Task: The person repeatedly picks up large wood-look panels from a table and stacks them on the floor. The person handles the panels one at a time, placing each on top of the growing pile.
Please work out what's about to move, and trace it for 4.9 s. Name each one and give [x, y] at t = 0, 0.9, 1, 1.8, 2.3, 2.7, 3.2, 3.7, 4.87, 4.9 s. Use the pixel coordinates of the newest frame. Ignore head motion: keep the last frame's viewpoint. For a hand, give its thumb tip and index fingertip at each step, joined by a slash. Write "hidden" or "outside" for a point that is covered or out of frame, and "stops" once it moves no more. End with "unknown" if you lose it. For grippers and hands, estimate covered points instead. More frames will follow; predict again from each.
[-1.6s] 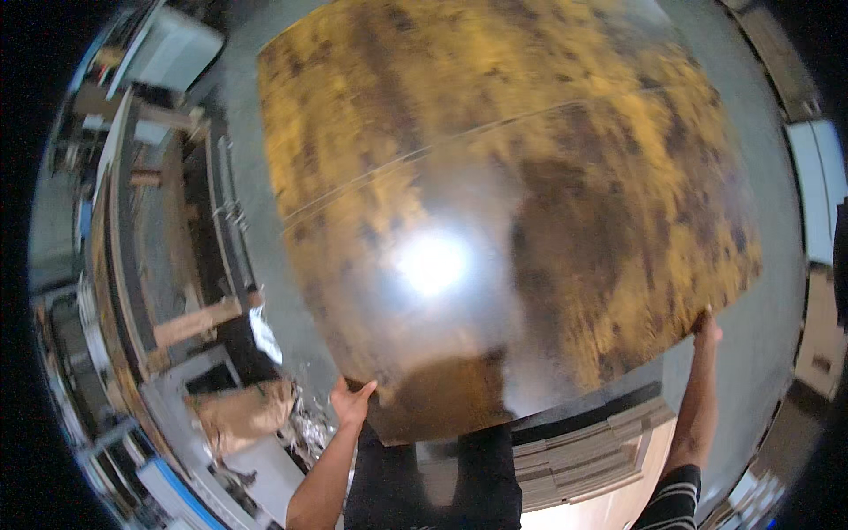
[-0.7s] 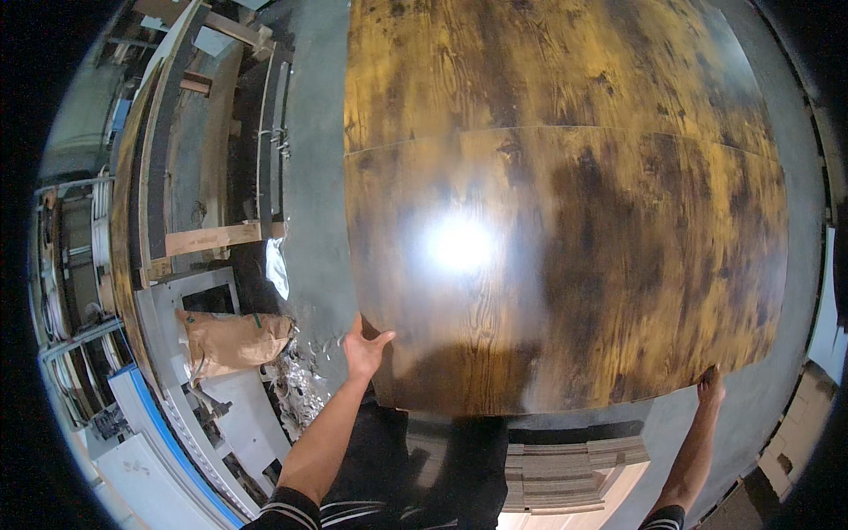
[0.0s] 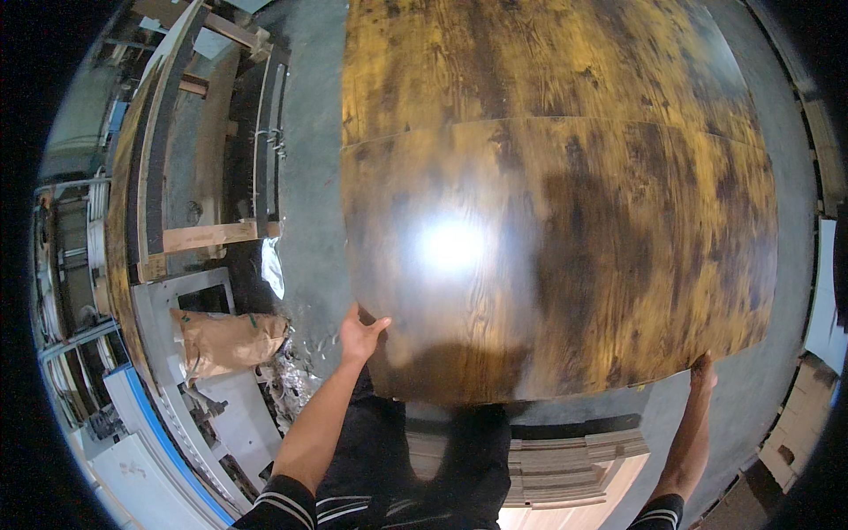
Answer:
rustic brown wood-look panel: [559, 261] [607, 274] stops
rustic brown wood-look panel: hidden [172, 225] [172, 225] [172, 225] [172, 225] [185, 193] [174, 173] [160, 177] [220, 77] [221, 74]
left hand: [386, 319]/[365, 303] [296, 356]/[296, 346] [272, 329]/[272, 323] [184, 187]/[197, 189] [207, 138]/[217, 143] [221, 116]/[227, 120] [247, 62]/[256, 71] [307, 22]/[317, 28] [222, 27]/[234, 35] [223, 24]/[234, 30]
right hand: [705, 351]/[703, 357] [422, 370]/[429, 370] [413, 340]/[415, 342] [296, 71]/[302, 75] [174, 57]/[179, 40] [179, 74]/[192, 64] [192, 44]/[185, 44] [203, 21]/[197, 18] outside outside

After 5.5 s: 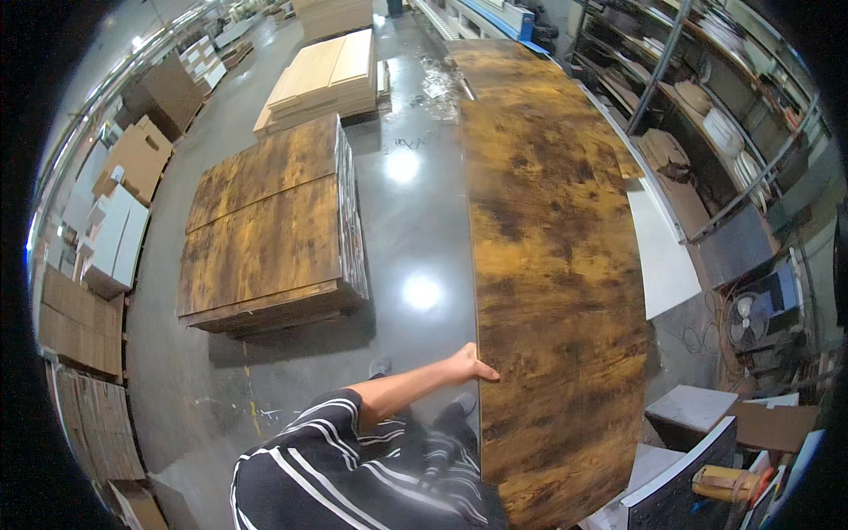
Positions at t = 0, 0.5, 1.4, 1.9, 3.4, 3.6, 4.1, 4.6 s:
rustic brown wood-look panel: [556, 291] [406, 236] [270, 268] [273, 241] [260, 226] stops
rustic brown wood-look panel: [517, 72] [517, 72] [517, 72] [517, 72] [517, 72] [517, 72] [517, 72] [540, 116]
left hand: [496, 373]/[498, 362] [344, 340]/[349, 319] [259, 335]/[264, 341] [247, 327]/[247, 332] [234, 319]/[235, 333] [238, 323]/[239, 331] [322, 347]/[323, 339] [332, 308]/[332, 304]
right hand: [594, 497]/[586, 499] [613, 415]/[609, 416] [386, 250]/[406, 257] [362, 251]/[373, 250] [354, 248]/[364, 249] [356, 252]/[366, 251] [496, 245]/[501, 252] [539, 208]/[539, 217]

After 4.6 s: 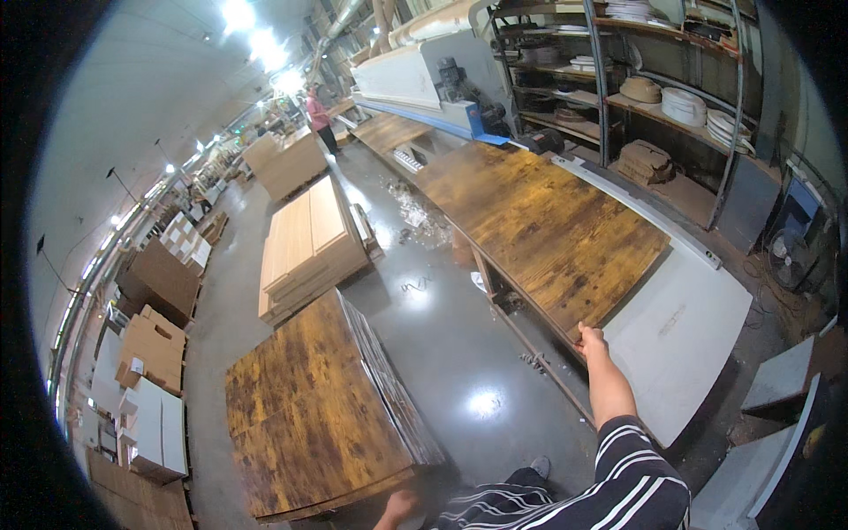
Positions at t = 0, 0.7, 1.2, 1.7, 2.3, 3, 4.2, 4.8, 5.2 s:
rustic brown wood-look panel: [541, 228] [585, 333] [572, 374] [507, 386] [393, 365] [323, 339] [309, 364] [304, 363] [300, 363]
left hand: [418, 498]/[415, 492] [489, 403]/[478, 400] [488, 397]/[484, 406] [430, 429]/[425, 435] [375, 423]/[380, 437] [375, 358]/[383, 371] [402, 349]/[381, 357] [392, 353]/[372, 360] [384, 359]/[365, 364]
right hand: [579, 321]/[581, 327] [628, 500]/[622, 503] [710, 480]/[705, 485] [707, 399]/[704, 409] [542, 282]/[548, 294] [401, 285]/[409, 285] [369, 281]/[353, 289] [356, 282]/[339, 288] [354, 284]/[336, 292]

